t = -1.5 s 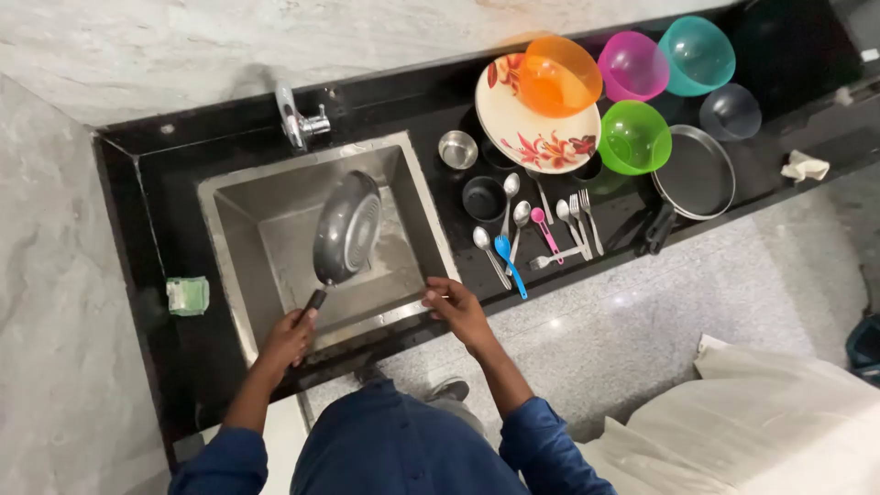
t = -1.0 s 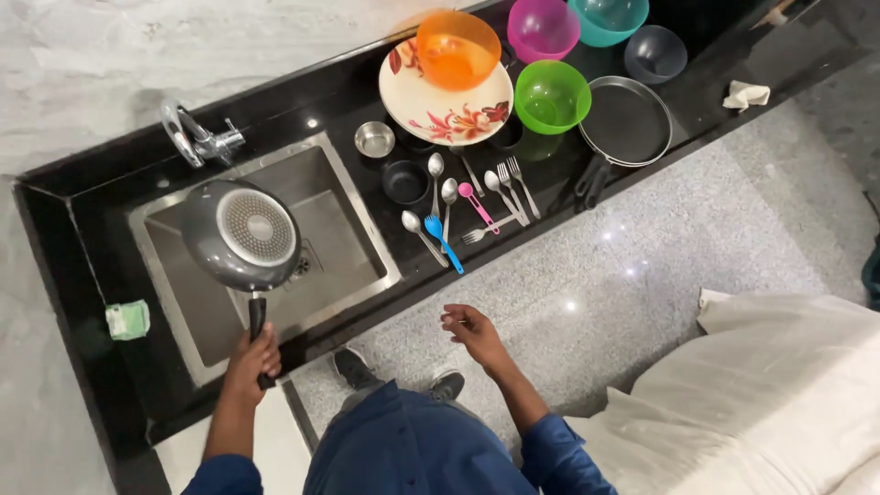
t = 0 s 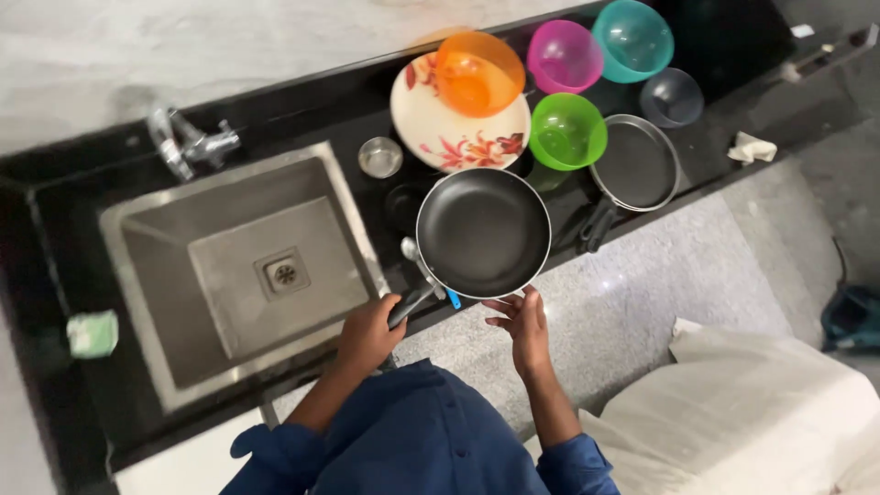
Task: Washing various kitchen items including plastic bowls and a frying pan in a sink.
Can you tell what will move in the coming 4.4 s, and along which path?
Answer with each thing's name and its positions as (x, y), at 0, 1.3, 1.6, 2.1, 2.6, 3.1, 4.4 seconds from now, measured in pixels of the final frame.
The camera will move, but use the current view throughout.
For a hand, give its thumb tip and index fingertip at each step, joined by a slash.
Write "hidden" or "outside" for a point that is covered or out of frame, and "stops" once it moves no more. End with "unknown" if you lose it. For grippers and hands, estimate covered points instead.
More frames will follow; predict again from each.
black frying pan: (483, 234) (518, 244) (524, 239) (527, 229) (544, 221) (552, 218) (570, 240)
green plastic bowl: (567, 132) (567, 132) (567, 132) (567, 132) (567, 132) (567, 132) (452, 318)
left hand: (405, 321)/(398, 299) (494, 317)/(476, 297) (499, 311)/(484, 292) (499, 290)/(485, 270) (503, 277)/(494, 258) (499, 271)/(496, 244) (430, 365)/(402, 329)
right hand: (533, 296)/(514, 277) (559, 281)/(552, 268) (566, 273)/(558, 263) (560, 264)/(550, 269) (578, 270)/(583, 249) (630, 163)/(629, 162) (504, 304)/(490, 289)

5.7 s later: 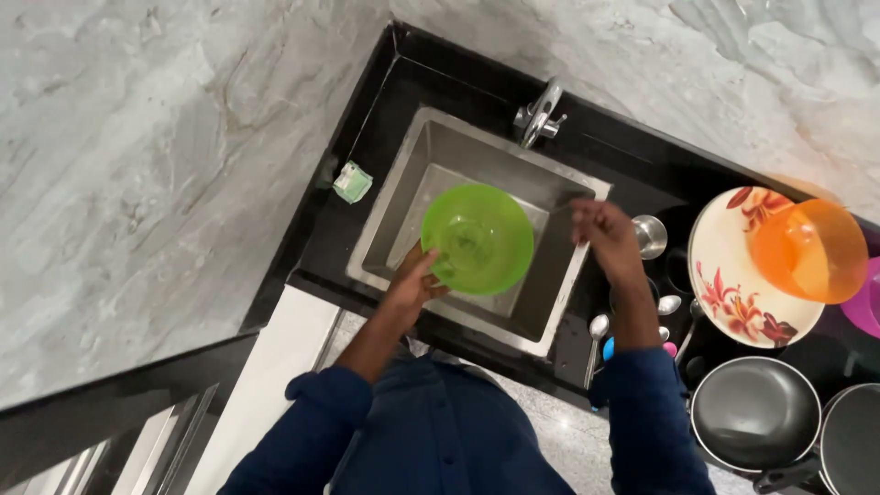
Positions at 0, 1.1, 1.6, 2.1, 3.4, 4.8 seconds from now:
green plastic bowl: (477, 239) (502, 130) (503, 130) (500, 127) (493, 226) (502, 238)
chrome tap handle: (551, 128) (573, 100) (570, 94) (575, 94) (554, 113) (554, 113)
left hand: (435, 249)/(431, 234) (461, 135)/(460, 130) (463, 134)/(460, 130) (461, 130)/(459, 128) (477, 216)/(475, 188) (467, 258)/(455, 230)
right hand: (579, 218)/(574, 206) (566, 87)/(569, 85) (562, 87)/(561, 91) (568, 90)/(566, 93) (476, 269)/(468, 240) (483, 280)/(476, 253)

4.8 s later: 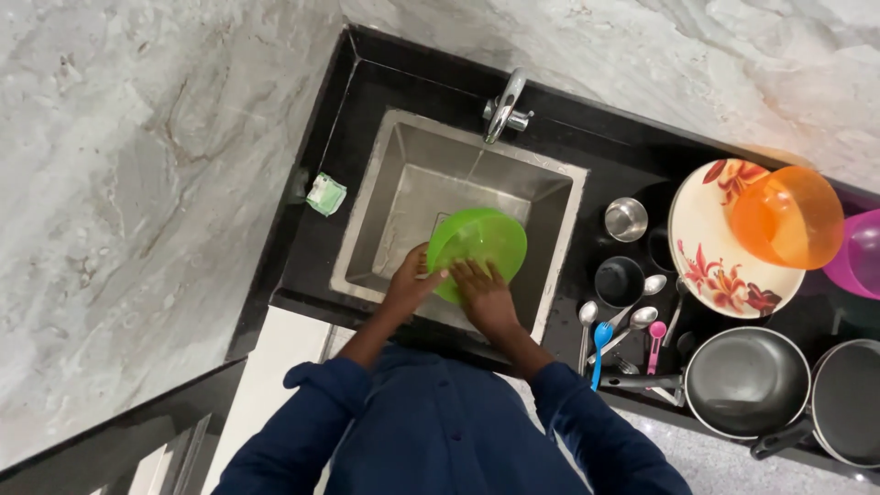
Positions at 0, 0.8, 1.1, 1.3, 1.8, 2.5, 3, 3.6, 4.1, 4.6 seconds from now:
green plastic bowl: (477, 252) (512, 233) (494, 234) (485, 236) (471, 231) (477, 251) (469, 258) (467, 254) (472, 251) (442, 243)
left hand: (446, 272)/(433, 243) (470, 266)/(453, 214) (471, 263)/(444, 210) (464, 255)/(430, 202) (450, 261)/(432, 229) (419, 252)/(421, 247) (435, 264)/(442, 257) (446, 272)/(453, 251) stops
right hand: (464, 293)/(455, 267) (491, 270)/(481, 243) (477, 279)/(461, 259) (491, 275)/(478, 255) (471, 282)/(459, 263) (496, 286)/(492, 269) (520, 265)/(505, 260) (365, 225)/(365, 184) (357, 233)/(355, 187) (457, 248)/(452, 230)

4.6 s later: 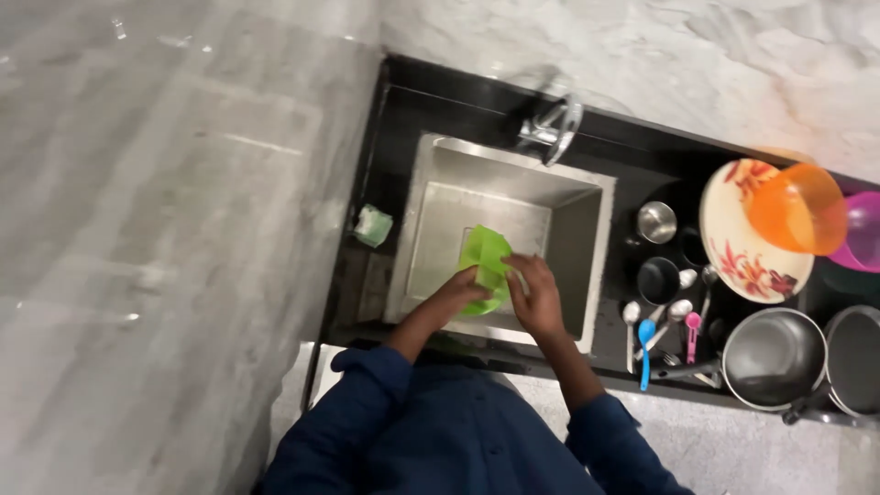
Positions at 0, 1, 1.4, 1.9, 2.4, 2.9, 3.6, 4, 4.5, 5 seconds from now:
green plastic bowl: (484, 268) (555, 322) (546, 316) (558, 325) (554, 321) (551, 312) (564, 311) (531, 285) (534, 211) (522, 200)
left hand: (490, 293)/(498, 274) (534, 351)/(545, 317) (546, 335)/(542, 289) (563, 330)/(557, 287) (564, 329)/(560, 292) (561, 319)/(551, 289) (570, 316)/(566, 291) (494, 260)/(491, 253) (523, 239)/(503, 190) (520, 220)/(508, 161)
right hand: (510, 278)/(505, 261) (604, 315)/(584, 279) (576, 330)/(564, 295) (583, 313)/(576, 284) (587, 310)/(574, 280) (581, 293)/(565, 264) (614, 281)/(584, 259) (594, 288)/(564, 279) (557, 216)/(551, 218) (542, 163)/(541, 176)

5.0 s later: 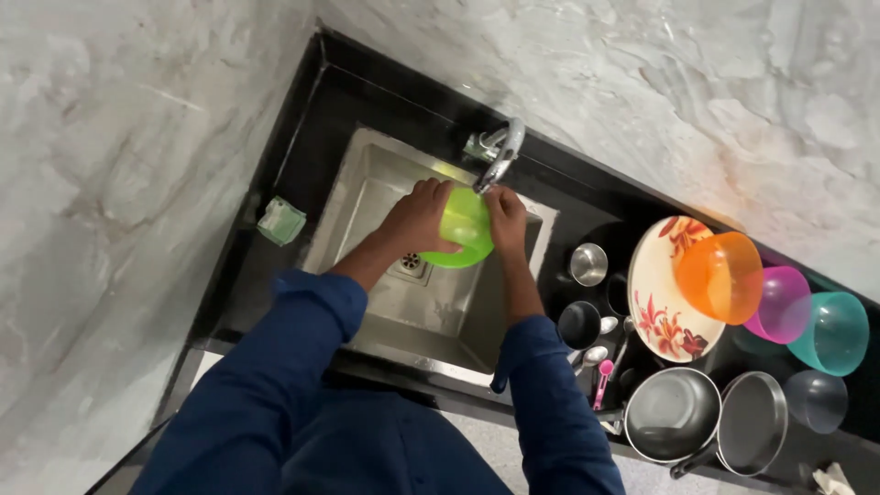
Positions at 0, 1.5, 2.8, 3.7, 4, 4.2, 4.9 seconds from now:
green plastic bowl: (462, 227) (490, 220) (465, 217) (464, 219) (474, 201) (466, 201) (451, 202)
left hand: (457, 250)/(452, 186) (471, 240)/(446, 179) (454, 238)/(422, 193) (456, 241)/(425, 191) (457, 227)/(422, 179) (445, 222)/(423, 181) (427, 197)/(430, 191)
right hand: (488, 191)/(485, 204) (539, 245)/(521, 221) (482, 243)/(504, 234) (475, 243)/(487, 228) (502, 220)/(482, 215) (490, 216)/(480, 215) (451, 256)/(475, 238)

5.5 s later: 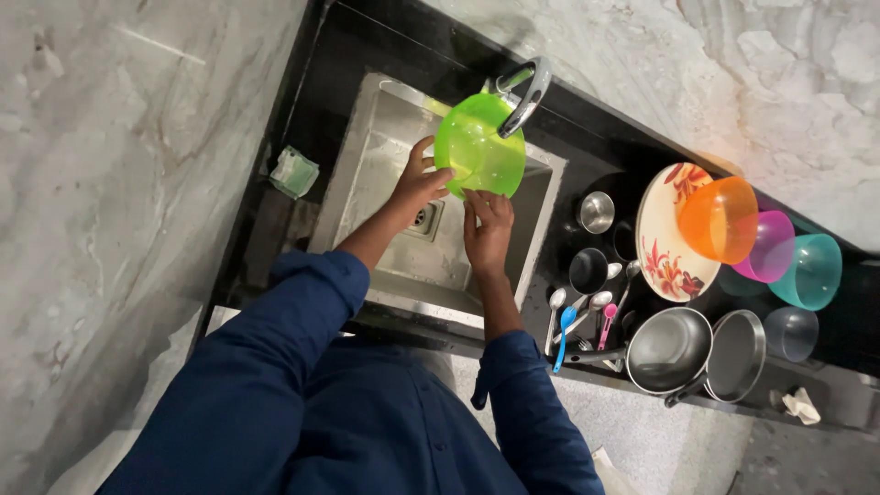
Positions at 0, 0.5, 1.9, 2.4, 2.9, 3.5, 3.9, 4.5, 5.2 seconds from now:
green plastic bowl: (480, 147) (479, 141) (452, 249) (458, 261) (476, 262) (462, 259) (468, 258) (461, 264) (493, 277)
left hand: (451, 172)/(433, 139) (439, 171)/(433, 125) (425, 258)/(413, 218) (435, 287)/(421, 242) (451, 291)/(433, 243) (435, 287)/(417, 239) (445, 283)/(421, 236) (436, 285)/(409, 239) (474, 323)/(442, 263)
right hand: (468, 205)/(466, 189) (461, 204)/(458, 188) (461, 301)/(446, 278) (465, 305)/(449, 289) (453, 311)/(448, 292) (454, 309)/(443, 287) (448, 308)/(437, 285) (435, 313)/(433, 290) (542, 269)/(524, 245)

